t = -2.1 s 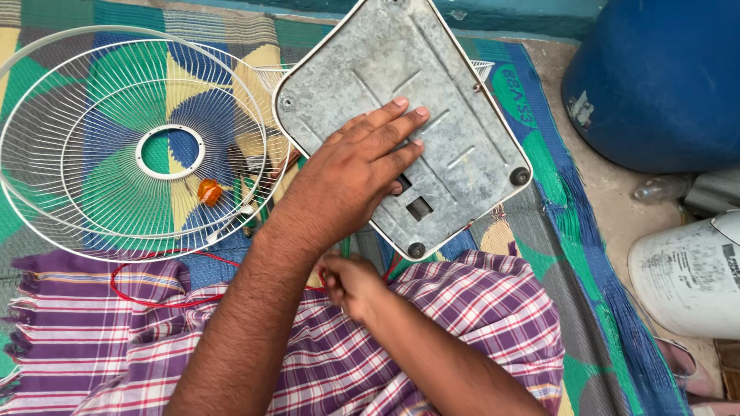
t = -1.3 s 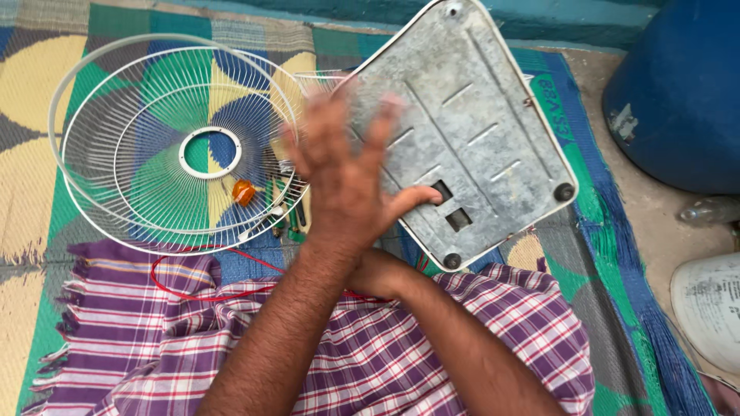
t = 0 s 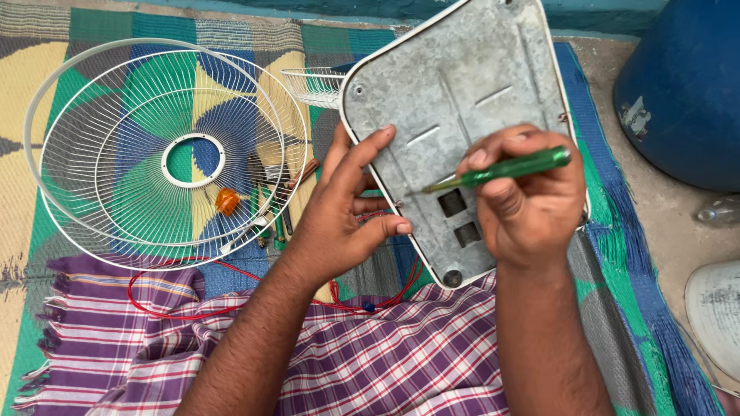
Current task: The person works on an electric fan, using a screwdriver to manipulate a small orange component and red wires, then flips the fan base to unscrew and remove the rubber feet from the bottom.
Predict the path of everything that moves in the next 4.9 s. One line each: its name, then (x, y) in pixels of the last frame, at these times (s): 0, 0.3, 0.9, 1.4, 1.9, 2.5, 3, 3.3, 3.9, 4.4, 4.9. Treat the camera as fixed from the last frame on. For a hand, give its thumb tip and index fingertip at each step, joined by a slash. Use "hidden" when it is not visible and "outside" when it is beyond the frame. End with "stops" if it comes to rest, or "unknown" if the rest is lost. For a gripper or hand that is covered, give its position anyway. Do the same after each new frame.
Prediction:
green-handled screwdriver: (495, 173) (490, 186) (467, 202) (464, 205) (457, 206) (447, 207) (440, 203) (436, 199) (430, 203) (438, 209) (444, 210)
small metal screw: (400, 205) (400, 205) (400, 205) (395, 185) stops
left hand: (411, 226)/(390, 128) (406, 209)/(410, 150) (409, 204)/(415, 144) stops
right hand: (492, 190)/(515, 149) (478, 201)/(554, 162) (463, 212)/(525, 184) (460, 215)/(517, 191) (455, 216)/(501, 198) (440, 222)/(476, 203) (432, 220)/(462, 205) (438, 224)/(450, 212) (451, 228)/(462, 218) (450, 238)/(471, 219) (436, 247)/(469, 225)

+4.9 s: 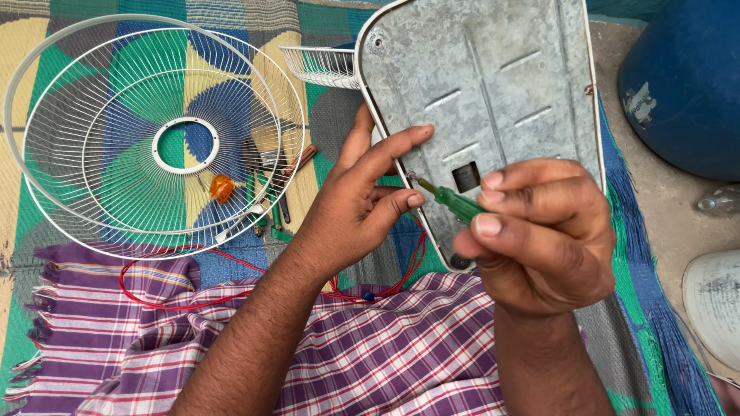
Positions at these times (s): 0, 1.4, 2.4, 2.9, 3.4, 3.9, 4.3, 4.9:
green-handled screwdriver: (457, 203) (465, 193) (460, 203) (459, 207) (457, 210) (466, 200) (529, 205) hidden
right hand: (447, 244)/(484, 220) (480, 216)/(505, 198) (465, 231)/(491, 217) (444, 244)/(487, 229) (453, 256)/(468, 236) (475, 218)/(495, 218) (556, 220)/(546, 194) (407, 192)/(423, 182)

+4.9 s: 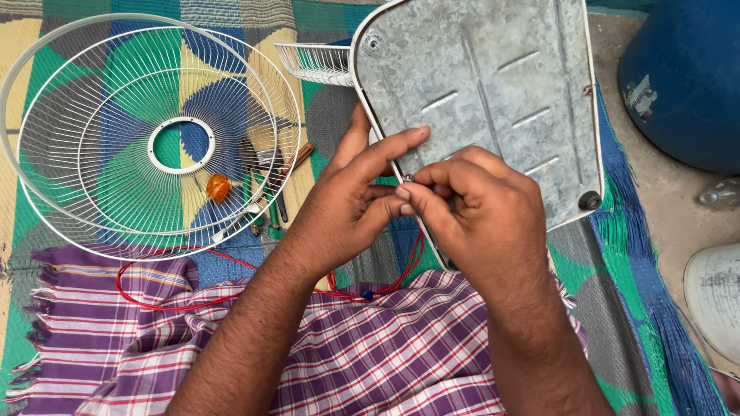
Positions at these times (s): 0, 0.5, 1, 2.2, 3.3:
fan base with grey metal bottom plate: (478, 112) (480, 112) (475, 112) (459, 109) (437, 86)
green-handled screwdriver: hidden hidden (446, 274) hidden (505, 178)
left hand: (411, 198)/(425, 131) (408, 200)/(429, 128) (411, 200)/(422, 126) (391, 197)/(396, 114) (424, 274)/(383, 168)
right hand: (404, 189)/(421, 179) (421, 187)/(422, 172) (411, 296)/(411, 290) (355, 333)/(295, 317) (485, 182)/(576, 157)

